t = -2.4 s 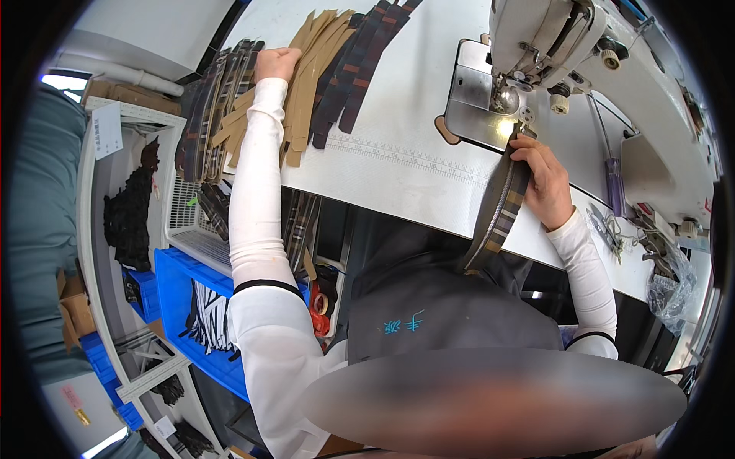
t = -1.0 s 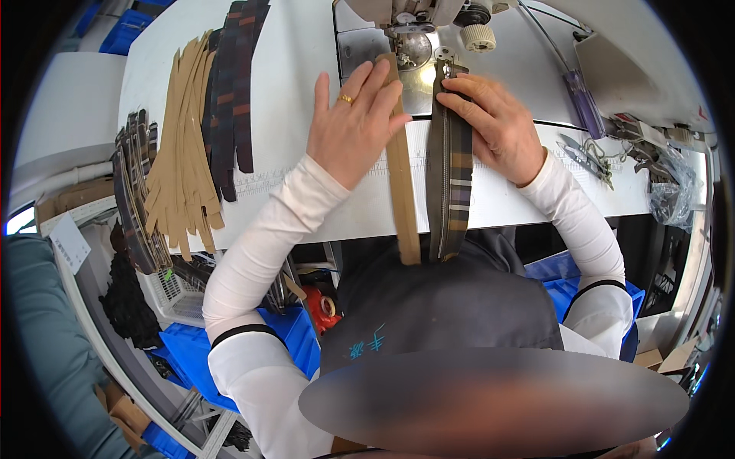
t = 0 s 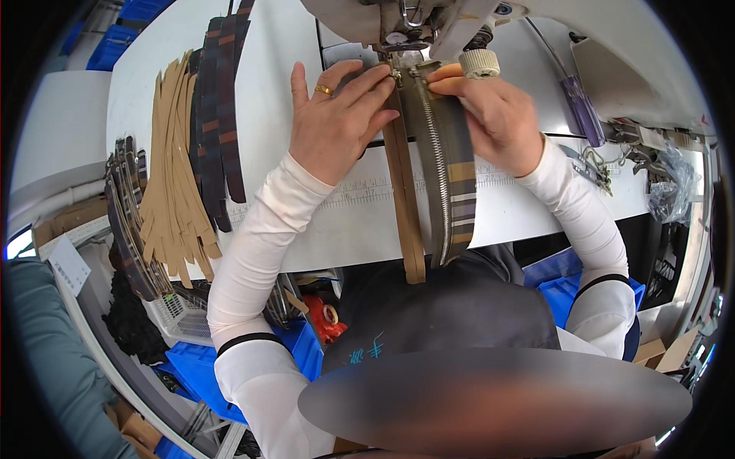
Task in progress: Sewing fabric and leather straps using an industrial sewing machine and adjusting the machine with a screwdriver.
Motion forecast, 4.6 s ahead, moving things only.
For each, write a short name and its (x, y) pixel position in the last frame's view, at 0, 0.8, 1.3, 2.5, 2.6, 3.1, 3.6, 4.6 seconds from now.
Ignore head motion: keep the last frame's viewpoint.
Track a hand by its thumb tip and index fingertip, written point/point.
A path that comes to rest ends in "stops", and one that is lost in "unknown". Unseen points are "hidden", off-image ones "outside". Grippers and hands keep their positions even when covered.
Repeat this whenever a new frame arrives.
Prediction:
plaid strap with zipper: (447, 163) (428, 164) (428, 167) (423, 174) stops
dark plaid strip: (229, 106) (229, 106) (229, 106) (229, 106) (229, 106) (229, 106) (238, 96) (322, 243)
left hand: (390, 116)/(390, 84) (382, 106)/(389, 79) (381, 108)/(393, 85) (390, 127)/(390, 81) (394, 132)/(391, 81) (396, 129)/(392, 85) (234, 45)/(218, 49) (332, 225)/(343, 178)
right hand: (451, 106)/(441, 88) (435, 107)/(419, 91) (437, 110)/(419, 92) (414, 131)/(404, 93) (414, 131)/(404, 92) (418, 126)/(405, 92) (418, 127)/(403, 93) (410, 132)/(401, 97)

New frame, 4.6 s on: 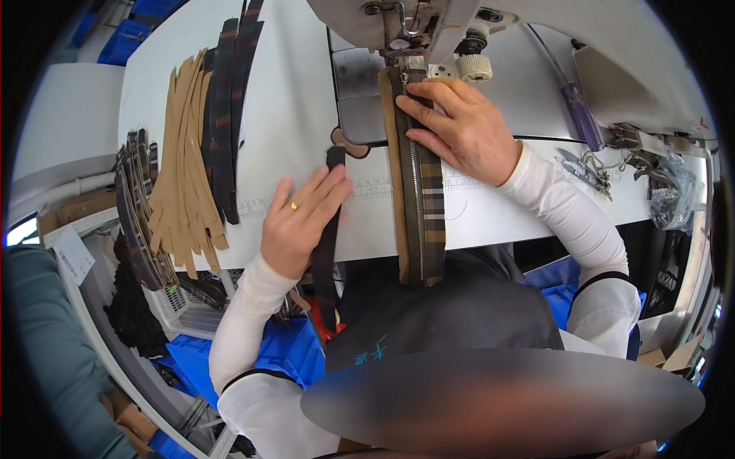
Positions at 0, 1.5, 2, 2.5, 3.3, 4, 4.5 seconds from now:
tan fabric strip: (395, 178) (402, 212) (403, 221) (404, 231) hidden hidden hidden
dark plaid strip: (326, 239) (389, 179) (392, 178) (392, 178) (398, 182) stops
left hand: (337, 222)/(349, 177) (379, 106)/(393, 92) (370, 107)/(399, 86) (368, 107)/(398, 86) (369, 112)/(400, 84) (370, 108)/(400, 83) (377, 105)/(397, 85)

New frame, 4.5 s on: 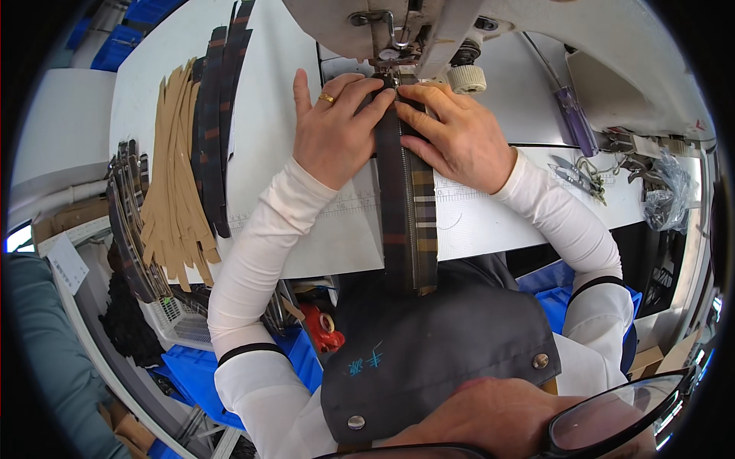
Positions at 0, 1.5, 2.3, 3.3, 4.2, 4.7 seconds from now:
plaid strap with zipper: (419, 189) (420, 188) (422, 177) (423, 171) stops
dark plaid strip: (392, 189) (391, 188) (388, 178) (394, 171) stops
left hand: (367, 114)/(387, 94) (370, 132)/(389, 102) (371, 119)/(387, 87) (364, 121)/(392, 92) (369, 119)/(392, 93) (382, 119)/(388, 91)
right hand: (408, 139)/(401, 107) (411, 139)/(400, 104) (408, 123)/(403, 91) (423, 61)/(424, 59) (421, 71)/(434, 74) (420, 71)/(437, 77)

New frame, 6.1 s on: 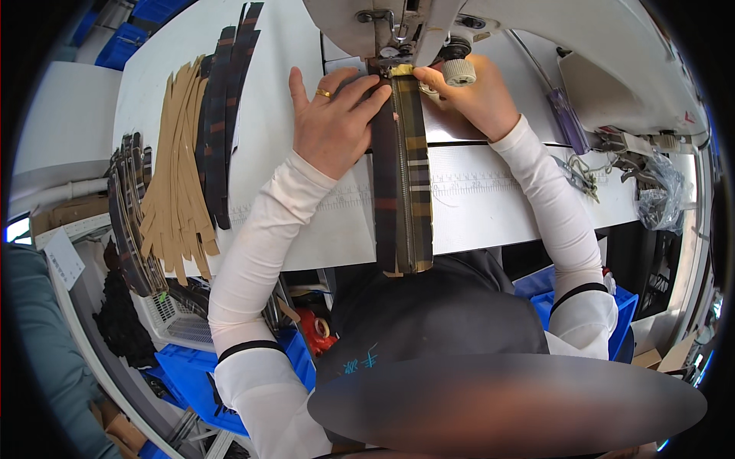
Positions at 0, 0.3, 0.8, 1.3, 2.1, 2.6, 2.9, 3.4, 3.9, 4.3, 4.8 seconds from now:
tan fabric strip: hidden (394, 192) (394, 192) (386, 194) (387, 191) (388, 191) (400, 281) hidden hidden hidden hidden
dark plaid strip: (385, 164) (381, 171) (370, 163) (375, 161) (374, 160) (371, 164) (391, 165) (390, 164) (390, 167) stops
left hand: (365, 113)/(384, 91) (391, 144)/(390, 130) (384, 237)/(393, 222) (389, 243)/(395, 228) (380, 238)/(398, 226) (373, 235)/(380, 216) (391, 231)/(400, 217) (377, 223)/(402, 210) (387, 98)/(410, 89) (386, 112)/(394, 90) (385, 137)/(381, 103)
right hand: (418, 72)/(432, 75) (454, 123)/(459, 111) (439, 249)/(416, 234) (438, 253)/(417, 237) (423, 268)/(411, 233) (425, 269)/(409, 240) (425, 267)/(412, 243) (422, 274)/(408, 242) (421, 279)/(407, 244) (422, 279)/(409, 251) (422, 277)/(409, 251)

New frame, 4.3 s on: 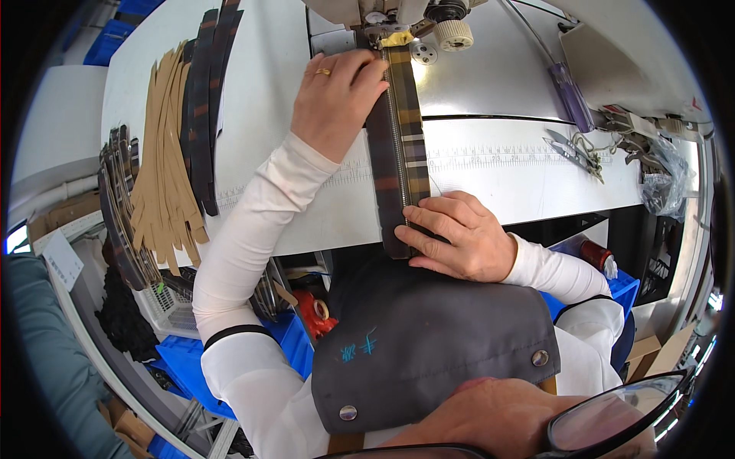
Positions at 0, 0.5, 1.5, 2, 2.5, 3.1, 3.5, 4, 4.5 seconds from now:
left hand: (378, 85)/(385, 62) (377, 112)/(372, 76) (374, 106)/(369, 68) (380, 139)/(369, 86) (377, 141)/(367, 85) (387, 136)/(373, 81) unknown
right hand: (419, 260)/(405, 231) (419, 258)/(405, 231) (419, 252)/(404, 226) (462, 101)/(459, 72) (455, 9)/outside (422, 63)/(391, 35) (421, 69)/(385, 36) (425, 77)/(407, 53) (439, 85)/(434, 67)

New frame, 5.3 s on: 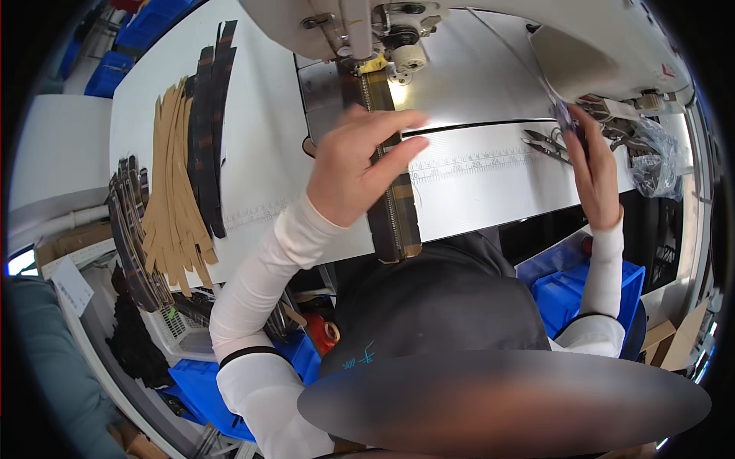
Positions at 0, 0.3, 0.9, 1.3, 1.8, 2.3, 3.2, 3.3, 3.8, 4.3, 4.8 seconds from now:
purple-handled screwdriver: (551, 98) (488, 170) (483, 164) (481, 163) (479, 162) (478, 164) (473, 171) (473, 171) (467, 174) (483, 170) (479, 165)
left hand: (416, 155)/(417, 126) (453, 63)/(464, 71) (439, 46)/(458, 54) (436, 46)/(456, 53) (394, 38)/(424, 35) (401, 41)/(430, 34) (399, 39)/(429, 35) (398, 39)/(429, 35) (399, 38)/(429, 35) (393, 38)/(429, 36) (382, 38)/(429, 36)
right hand: (570, 128)/(569, 99) (523, 242)/(491, 227) (512, 220)/(473, 229) (510, 218)/(475, 232) (512, 218)/(480, 238) (509, 219)/(477, 240) (504, 232)/(469, 250) (504, 233)/(468, 251) (502, 234)/(465, 250) (512, 230)/(475, 247) (505, 219)/(470, 236)

